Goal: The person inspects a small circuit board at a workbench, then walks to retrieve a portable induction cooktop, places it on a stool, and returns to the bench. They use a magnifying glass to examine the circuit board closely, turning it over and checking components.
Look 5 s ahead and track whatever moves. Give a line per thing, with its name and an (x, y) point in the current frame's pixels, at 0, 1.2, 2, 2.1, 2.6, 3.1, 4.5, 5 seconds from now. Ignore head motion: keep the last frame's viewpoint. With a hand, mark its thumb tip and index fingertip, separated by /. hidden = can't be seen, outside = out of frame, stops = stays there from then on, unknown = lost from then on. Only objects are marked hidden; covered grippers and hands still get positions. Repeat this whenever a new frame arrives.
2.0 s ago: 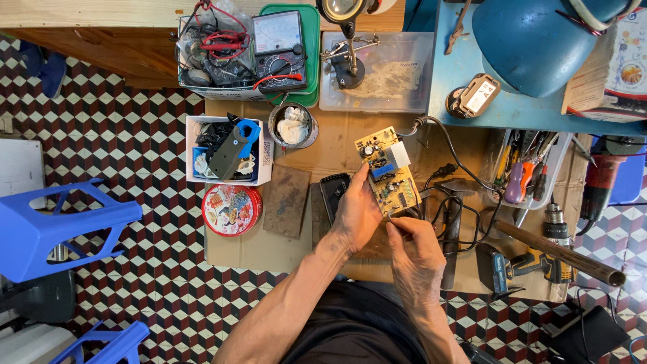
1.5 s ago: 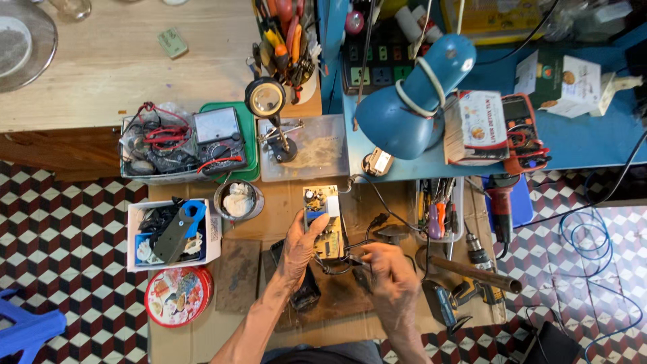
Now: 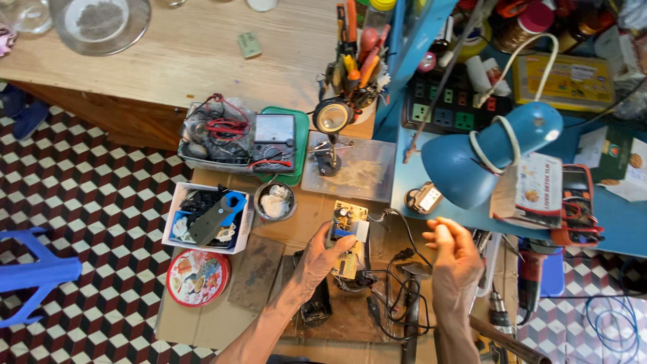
small yellow circuit board with power cord: (350, 241) (354, 246) (388, 234) (388, 233) (378, 241) (380, 245) (376, 235) (376, 235)
black magnifying glass on a stand with clips: (332, 123) (443, 282) (449, 267) (440, 259) (398, 242) (400, 240) (399, 229) (397, 227)
left hand: (352, 239)/(348, 225) (355, 250)/(357, 236) (388, 232)/(392, 216) (389, 232)/(392, 215) (382, 228)/(383, 211) (389, 230)/(391, 212) (384, 222)/(387, 208) unknown
right hand: (443, 223)/(437, 212) (421, 319)/(412, 309) (436, 301)/(423, 293) (426, 296)/(417, 283) (395, 281)/(400, 262) (396, 279)/(400, 259) (393, 265)/(399, 248) (388, 261)/(395, 245)

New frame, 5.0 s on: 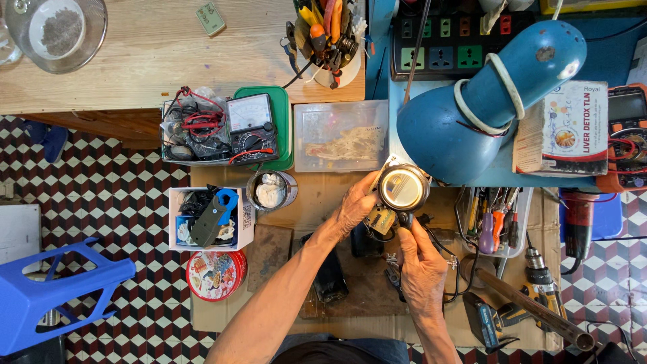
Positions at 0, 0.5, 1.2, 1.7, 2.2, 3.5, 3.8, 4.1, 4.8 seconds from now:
small yellow circuit board with power cord: (383, 207) (382, 207) (382, 207) (383, 209) (384, 207) (386, 207) (387, 212) (389, 217) (393, 218)
black magnifying glass on a stand with clips: (403, 196) (402, 197) (400, 196) (404, 198) (403, 195) (405, 196) (405, 198) (410, 205) (413, 208)
right hand: (400, 235)/(406, 214) (400, 234)/(406, 214) (399, 234)/(403, 213) (401, 235)/(407, 215) (400, 232)/(405, 212) (401, 234)/(407, 214) (401, 235)/(407, 216) (404, 244)/(410, 224) (410, 245)/(413, 224)

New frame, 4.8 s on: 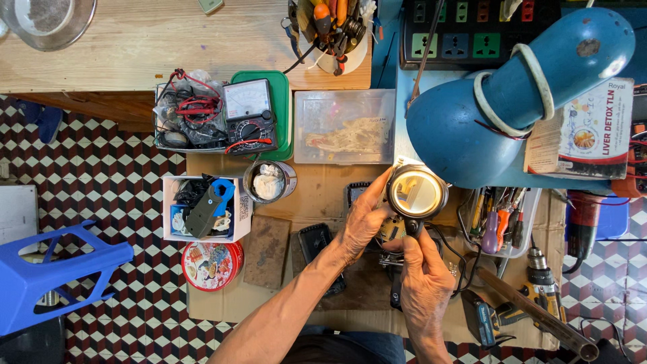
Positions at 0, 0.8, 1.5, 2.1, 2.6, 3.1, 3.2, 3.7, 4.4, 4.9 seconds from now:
small yellow circuit board with power cord: (394, 212) (398, 208) (398, 202) (397, 197) stops
black magnifying glass on a stand with clips: (416, 202) (422, 202) (427, 202) (429, 196) (429, 191) (428, 193) (428, 194) stops
left hand: (397, 206)/(396, 164) (408, 207)/(403, 165) (412, 207)/(406, 162) (412, 202)/(406, 158) (411, 198)/(407, 153) (409, 199)/(408, 153) stops

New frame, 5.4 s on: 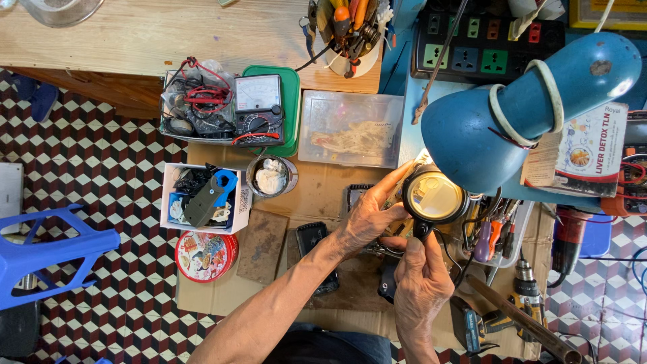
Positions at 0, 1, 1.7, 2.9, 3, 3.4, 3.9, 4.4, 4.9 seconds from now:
left hand: (414, 209)/(412, 162) (414, 213)/(411, 164) (412, 212)/(409, 163) (420, 217)/(415, 161) stops
right hand: (414, 240)/(421, 219) (417, 245)/(414, 228) (417, 240)/(395, 237) (422, 240)/(401, 235) (421, 240)/(400, 236) (420, 240)/(399, 236) (421, 244)/(401, 237) stops

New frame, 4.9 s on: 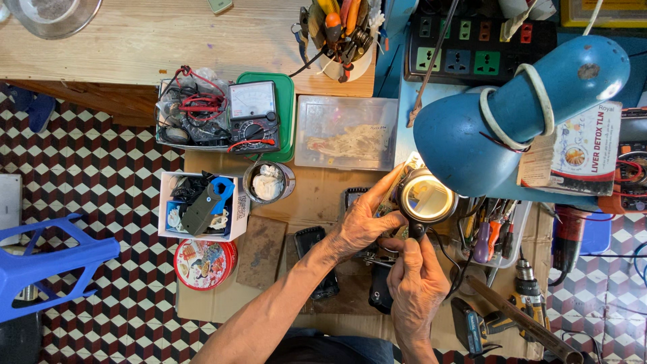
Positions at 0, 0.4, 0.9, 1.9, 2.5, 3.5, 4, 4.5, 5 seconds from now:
small yellow circuit board with power cord: (394, 200) (393, 203) (393, 204) (392, 206) (376, 219) (350, 239) (367, 256) (373, 264) (383, 258)
black magnifying glass on a stand with clips: (426, 206) (425, 210) (424, 211) (420, 214) (372, 216) (310, 87) (315, 98) stops
left hand: (409, 219)/(406, 164) (409, 221)/(404, 167) (408, 222)/(403, 169) (405, 226)/(402, 171) (376, 204)/(376, 177) (350, 248)/(344, 210) (367, 270)/(364, 220) (373, 279)/(367, 234) (380, 270)/(365, 232)
right hand: (411, 242)/(394, 233) (410, 242)/(391, 238) (409, 243)/(390, 240) (407, 245)/(387, 243) (389, 259)/(389, 240) (328, 114)/(338, 99) (464, 312)/(458, 294) (431, 256)/(407, 243) (408, 249)/(397, 227)

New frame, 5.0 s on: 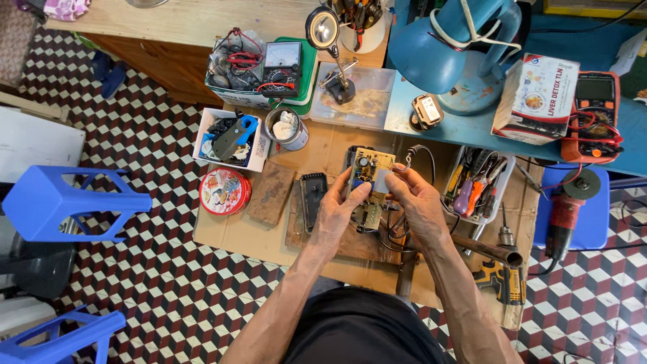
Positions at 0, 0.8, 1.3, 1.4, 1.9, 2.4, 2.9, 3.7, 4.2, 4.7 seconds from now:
small yellow circuit board with power cord: (370, 187) (372, 190) (366, 182) (368, 180) (379, 165) (395, 137) (392, 132) (377, 147) (359, 165) (355, 197)
left hand: (364, 188)/(359, 167) (355, 174)/(376, 179) (354, 166)/(368, 174) (357, 163)/(370, 172) (379, 147)/(388, 158) (401, 122)/(404, 137) (403, 119)/(405, 139) (362, 141)/(374, 139) (344, 173)/(355, 163) (341, 207)/(352, 197)
right hand: (392, 178)/(387, 166) (395, 179)/(394, 170) (392, 172)/(393, 165) (398, 168)/(398, 161) (412, 157)/(412, 157) (419, 138)/(424, 145) (425, 130)/(424, 131) (409, 152)/(406, 149) (390, 135)/(394, 136) (334, 75)/(337, 78)

